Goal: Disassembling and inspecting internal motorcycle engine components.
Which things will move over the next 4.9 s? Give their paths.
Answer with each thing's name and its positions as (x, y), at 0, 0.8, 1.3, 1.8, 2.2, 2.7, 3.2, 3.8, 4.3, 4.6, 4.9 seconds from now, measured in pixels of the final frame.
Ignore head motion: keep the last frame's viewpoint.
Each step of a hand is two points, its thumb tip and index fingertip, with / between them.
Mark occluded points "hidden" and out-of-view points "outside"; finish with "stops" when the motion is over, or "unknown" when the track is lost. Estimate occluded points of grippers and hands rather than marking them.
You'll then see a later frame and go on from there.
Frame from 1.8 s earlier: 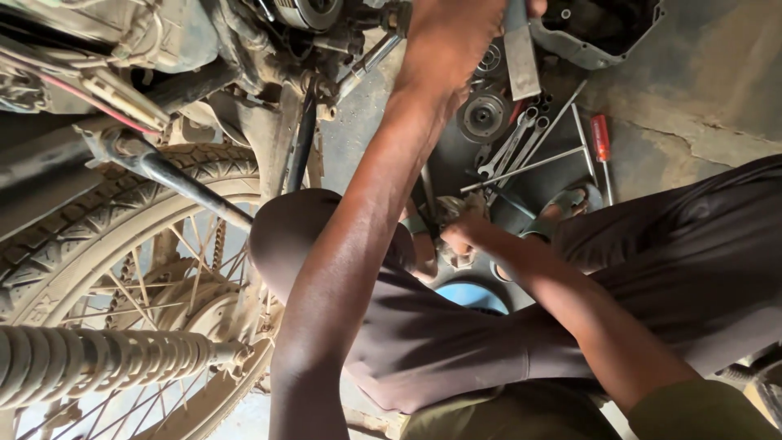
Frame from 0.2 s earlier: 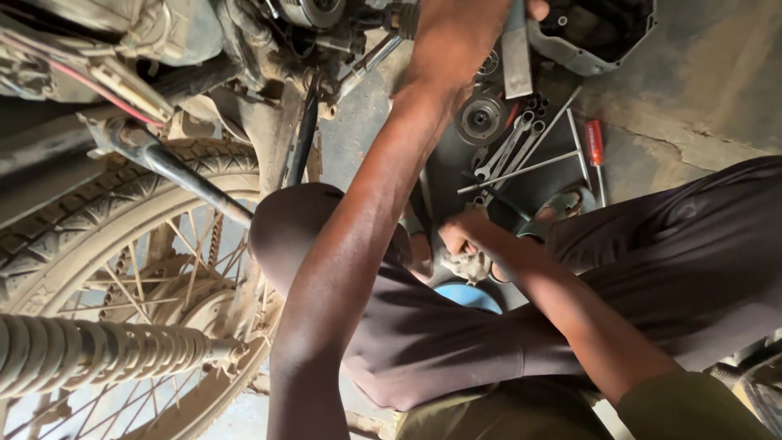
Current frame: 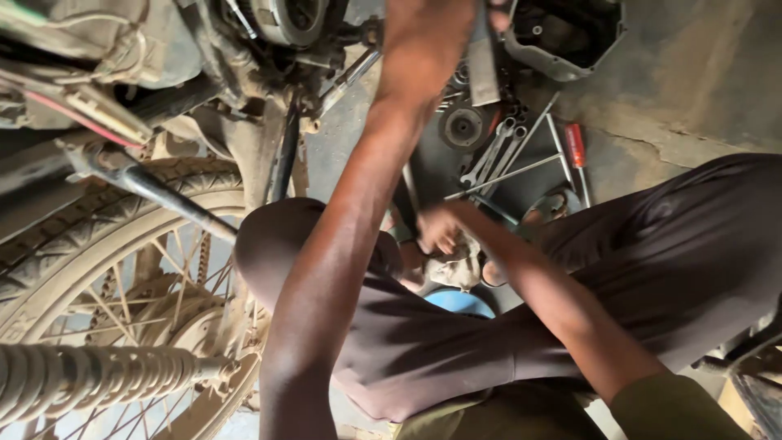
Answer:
flat metal bar: (481, 59) (497, 60) (436, 175) (428, 182) stops
bunch of dark coil springs: hidden hidden hidden hidden hidden (531, 111) (528, 109) (531, 107) (534, 105) (543, 95) (551, 86)
left hand: outside (507, 7)/(512, 20) (458, 13)/(462, 16) outside outside outside (334, 39)/(332, 47) (285, 123)/(282, 131) (277, 122)/(272, 133) outside/(453, 20) outside/(465, 17)
right hand: (428, 251)/(443, 250) (485, 59)/(479, 52) (434, 187)/(435, 189) (426, 158)/(429, 163) (528, 87)/(531, 81) (530, 113)/(533, 100) (527, 113)/(534, 100) (525, 100)/(527, 98) (539, 105)/(536, 100) (530, 103)/(531, 99) (532, 105)/(534, 101)

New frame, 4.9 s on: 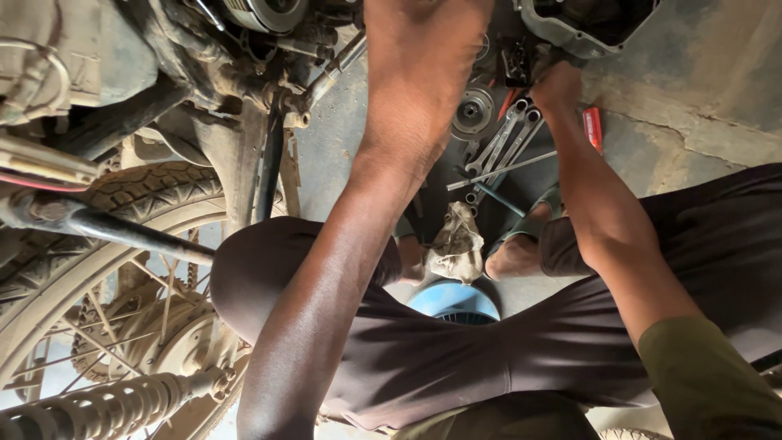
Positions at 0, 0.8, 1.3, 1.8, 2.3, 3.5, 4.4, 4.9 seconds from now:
bunch of dark coil springs: (559, 60) (591, 26) outside (364, 35) (321, 30) (337, 28) (329, 38) (329, 44)
left hand: outside/(452, 31) outside outside outside outside outside outside outside
right hand: (539, 81)/(541, 77) outside outside (378, 25)/(377, 5) (326, 44)/(323, 14) (308, 51)/outside (303, 53)/(320, 20) (309, 58)/(312, 11)

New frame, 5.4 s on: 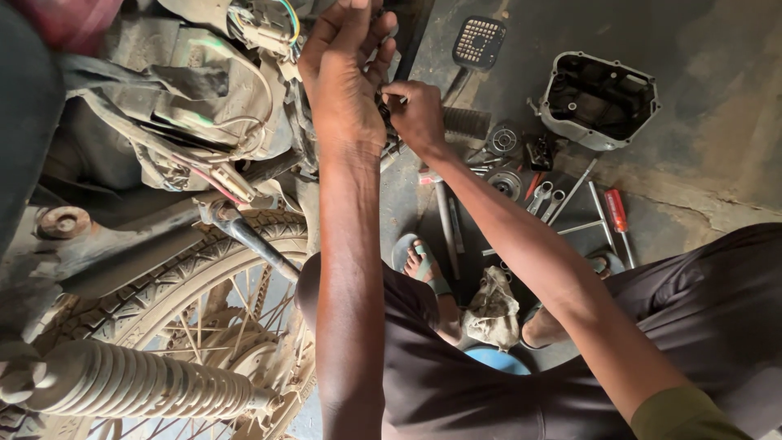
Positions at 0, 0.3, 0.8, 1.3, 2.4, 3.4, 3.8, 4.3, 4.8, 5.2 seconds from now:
bunch of dark coil springs: (389, 103) (391, 95) (390, 96) (397, 85) (405, 74) (410, 63) (411, 57) (404, 65) (401, 65) (403, 77)
right hand: (389, 95)/(380, 85) (383, 94)/(385, 84) (383, 88)/(388, 84) (384, 82)/(392, 72) (387, 73)/(394, 59) (394, 66)/(403, 48) (400, 69)/(409, 34) (397, 74)/(399, 45) (396, 73)/(395, 43) (386, 74)/(384, 42)

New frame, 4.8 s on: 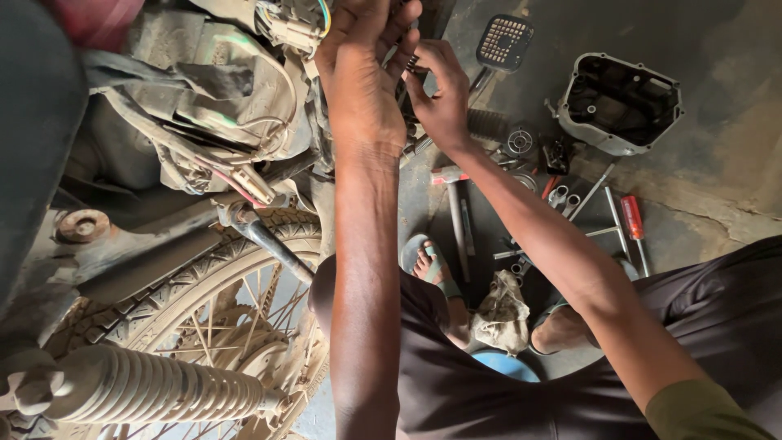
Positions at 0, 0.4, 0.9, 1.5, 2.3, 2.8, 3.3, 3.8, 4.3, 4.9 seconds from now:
bunch of dark coil springs: (413, 65) (415, 77) (423, 72) (407, 97) (405, 95) (417, 94) (404, 73) (410, 78) stops
left hand: (374, 1)/(379, 4) (375, 1)/(378, 2) (373, 1)/outside (376, 1)/outside (372, 3)/outside outside (366, 86)/(358, 76) (374, 89)/(367, 77) (381, 90)/(370, 79) (382, 91)/(375, 93)
right hand: (407, 73)/(408, 42) (397, 74)/(396, 40) (408, 84)/(421, 52) (388, 98)/(388, 76) (381, 94)/(384, 71) (395, 92)/(402, 62) (397, 82)/(402, 62) (393, 90)/(394, 70) (389, 87)/(388, 72) (385, 89)/(392, 70)

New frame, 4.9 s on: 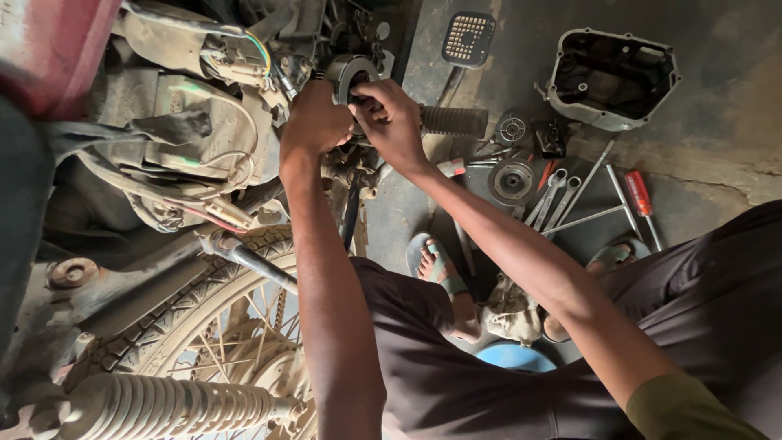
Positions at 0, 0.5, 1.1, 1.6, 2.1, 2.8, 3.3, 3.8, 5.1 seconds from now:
bunch of dark coil springs: (363, 101) (368, 96) (361, 75) stops
left hand: (348, 109)/(343, 111) (346, 109)/(342, 122) (357, 91)/(346, 106) (342, 76)/(324, 90) (353, 57)/(335, 71) (448, 91)/(406, 81) (457, 109)/(438, 36) (472, 109)/(451, 47) (470, 113)/(454, 49)
right hand: (351, 106)/(354, 88) (357, 96)/(362, 96) (654, 88)/(656, 102) (577, 120)/(582, 122) (454, 200)/(456, 188) (490, 144)/(488, 145) (576, 123)/(576, 120) (555, 132)/(558, 111) (563, 116)/(569, 104)

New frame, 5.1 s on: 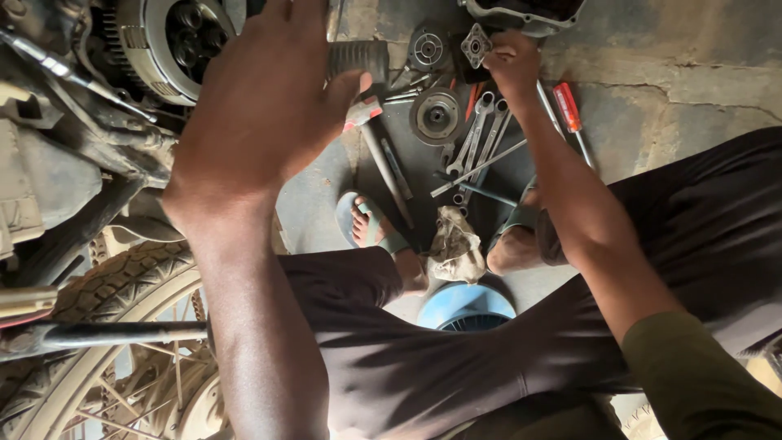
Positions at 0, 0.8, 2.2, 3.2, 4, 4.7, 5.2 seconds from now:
square metal clutch lifter plate with bearing: (477, 45) outside (359, 58) (361, 52) (386, 40) (371, 37) (398, 32)
left hand: (360, 81)/outside (397, 45)/(333, 12) (347, 39)/(350, 18) (365, 39)/(371, 21) (381, 33)/(384, 15) (402, 37)/(368, 5) (419, 31)/(389, 10)
right hand: (487, 55)/(492, 40) outside (419, 72)/outside (398, 108)/(383, 91) (401, 92)/(394, 15) outside (461, 87)/(452, 74)

